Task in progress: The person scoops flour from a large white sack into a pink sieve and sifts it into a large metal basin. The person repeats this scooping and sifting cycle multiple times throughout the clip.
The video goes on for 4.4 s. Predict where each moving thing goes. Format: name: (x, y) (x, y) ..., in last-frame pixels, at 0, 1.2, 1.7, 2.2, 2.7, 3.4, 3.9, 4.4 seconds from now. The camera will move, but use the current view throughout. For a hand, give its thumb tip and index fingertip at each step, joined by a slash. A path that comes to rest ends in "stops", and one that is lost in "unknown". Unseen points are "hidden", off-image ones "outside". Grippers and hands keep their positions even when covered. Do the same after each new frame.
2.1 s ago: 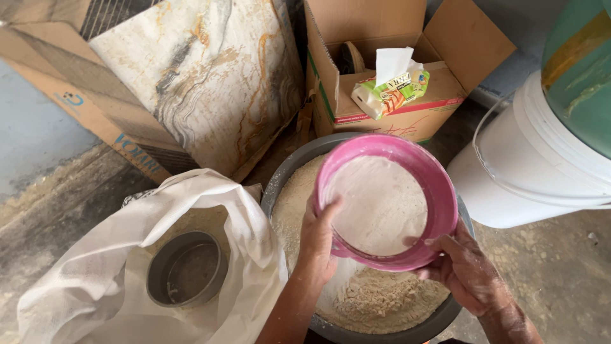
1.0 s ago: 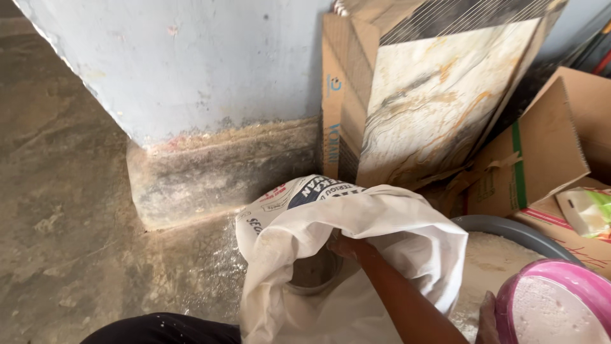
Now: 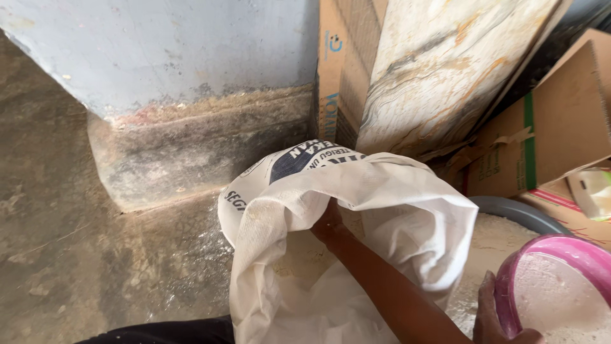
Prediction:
pink plastic sieve: (559, 294) (592, 339) outside outside (604, 329) outside outside (574, 308)
round metal pan: hidden (328, 234) (346, 272) (596, 280) outside outside outside outside
left hand: outside/(524, 282) outside/(541, 309) outside/(539, 317) outside/(494, 297) (547, 332)/(507, 267) (539, 330)/(529, 277) (542, 309)/(535, 262) (498, 274)/(505, 250)
right hand: (305, 218)/(304, 190) (341, 208)/(340, 205) (392, 260)/(392, 244) outside outside outside outside outside

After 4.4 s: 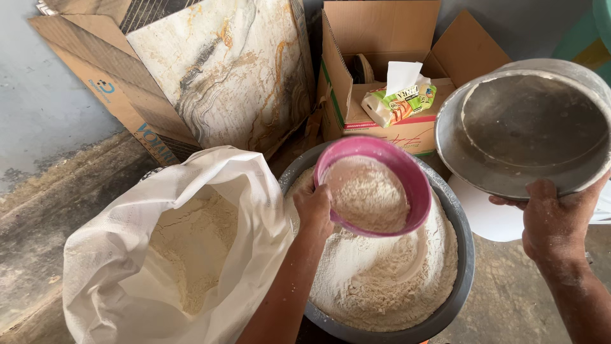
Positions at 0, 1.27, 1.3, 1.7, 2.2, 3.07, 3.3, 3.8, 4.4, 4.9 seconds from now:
pink plastic sieve: (372, 186) (377, 204) stops
round metal pan: (525, 129) (420, 140) (409, 140) (212, 221) (206, 180) (209, 191) (213, 187) (232, 181) (211, 183) (191, 184)
large white flour sack: (180, 248) (180, 248) (180, 248) (204, 255) (151, 182) (217, 214) (218, 203) (222, 199) (210, 183) (195, 213)
left hand: (326, 191)/(327, 173) (279, 163)/(254, 135) (256, 151)/(231, 126) (156, 236)/(118, 207) (12, 89)/(6, 82) (83, 309)/(109, 303) (61, 309)/(88, 318) (54, 289)/(77, 292) outside (89, 300)/(98, 300)
right hand: (538, 182)/(580, 141) (436, 200)/(429, 184) (429, 195)/(421, 181) (262, 211)/(251, 177) (248, 186)/(228, 151) (235, 196)/(219, 169) (238, 193)/(221, 166) (253, 185)/(242, 160) (252, 206)/(244, 180) (203, 193)/(194, 167)

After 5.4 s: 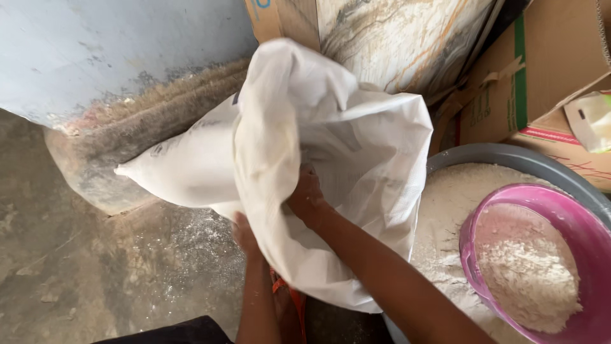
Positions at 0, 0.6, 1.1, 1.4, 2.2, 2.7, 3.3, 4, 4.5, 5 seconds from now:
pink plastic sieve: (539, 263) (539, 263) (539, 263) (539, 263) (527, 265) (513, 262) (525, 278) (550, 250) (561, 261) (534, 263)
round metal pan: (310, 161) (341, 159) (379, 157) (405, 177) outside outside (576, 219) (305, 187) stops
large white flour sack: (296, 174) (314, 170) (303, 178) stops
left hand: (240, 208)/(253, 210) (222, 173)/(230, 173) (358, 168)/(305, 99) (251, 176)/(247, 95) (481, 252)/(439, 221) (460, 243)/(446, 238) (473, 248)/(461, 248) (491, 264)/(476, 258) (471, 220)/(458, 208) (449, 227)/(452, 213)
right hand: (288, 191)/(284, 165) (316, 184)/(322, 172) (375, 190)/(377, 176) (436, 221)/(429, 199) outside outside (588, 247)/outside outside outside/(573, 327) outside/(566, 334)

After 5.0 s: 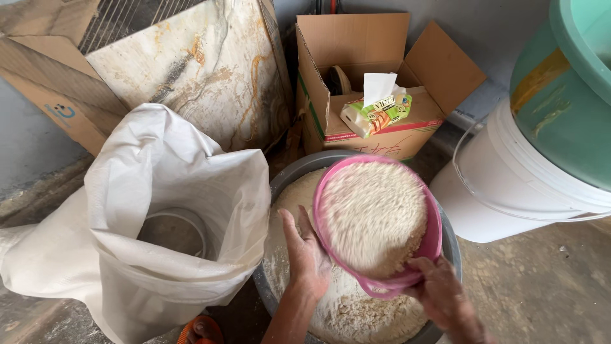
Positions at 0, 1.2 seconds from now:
right hand: (414, 255)/(403, 256) (426, 260)/(419, 257)

